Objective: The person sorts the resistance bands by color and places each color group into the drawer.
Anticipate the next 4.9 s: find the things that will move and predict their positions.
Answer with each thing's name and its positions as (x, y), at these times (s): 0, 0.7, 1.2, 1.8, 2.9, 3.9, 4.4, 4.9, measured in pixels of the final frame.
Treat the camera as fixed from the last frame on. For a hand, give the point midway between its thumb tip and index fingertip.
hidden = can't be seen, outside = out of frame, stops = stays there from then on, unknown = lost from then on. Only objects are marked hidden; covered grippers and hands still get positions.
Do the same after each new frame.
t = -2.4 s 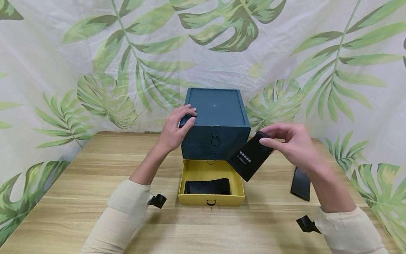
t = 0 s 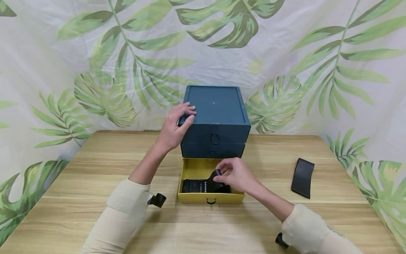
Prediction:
black resistance band: (303, 178) (303, 178) (303, 178) (303, 178) (303, 178) (299, 178) (280, 167) (269, 166)
right hand: (208, 175) (214, 178) (216, 179) (231, 170) (287, 156) (289, 159) (276, 151) (266, 149)

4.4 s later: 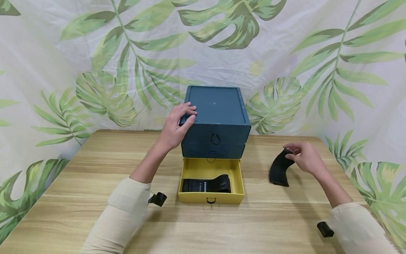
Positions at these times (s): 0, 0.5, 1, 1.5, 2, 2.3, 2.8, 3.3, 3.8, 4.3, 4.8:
black resistance band: (280, 167) (270, 166) (264, 163) (256, 163) (240, 163) (224, 162) (201, 168) (205, 177) (212, 179) stops
right hand: (276, 151) (266, 150) (263, 148) (255, 148) (240, 149) (224, 151) (198, 157) (203, 167) (216, 172) (218, 175) (220, 174)

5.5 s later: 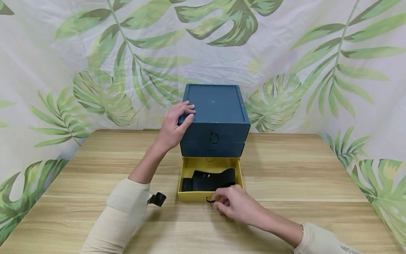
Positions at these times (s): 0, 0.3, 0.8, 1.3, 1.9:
yellow drawer: (211, 182) (210, 181) (211, 176) (211, 168) (210, 164)
right hand: (205, 203) (204, 201) (204, 194) (204, 178) (206, 170)

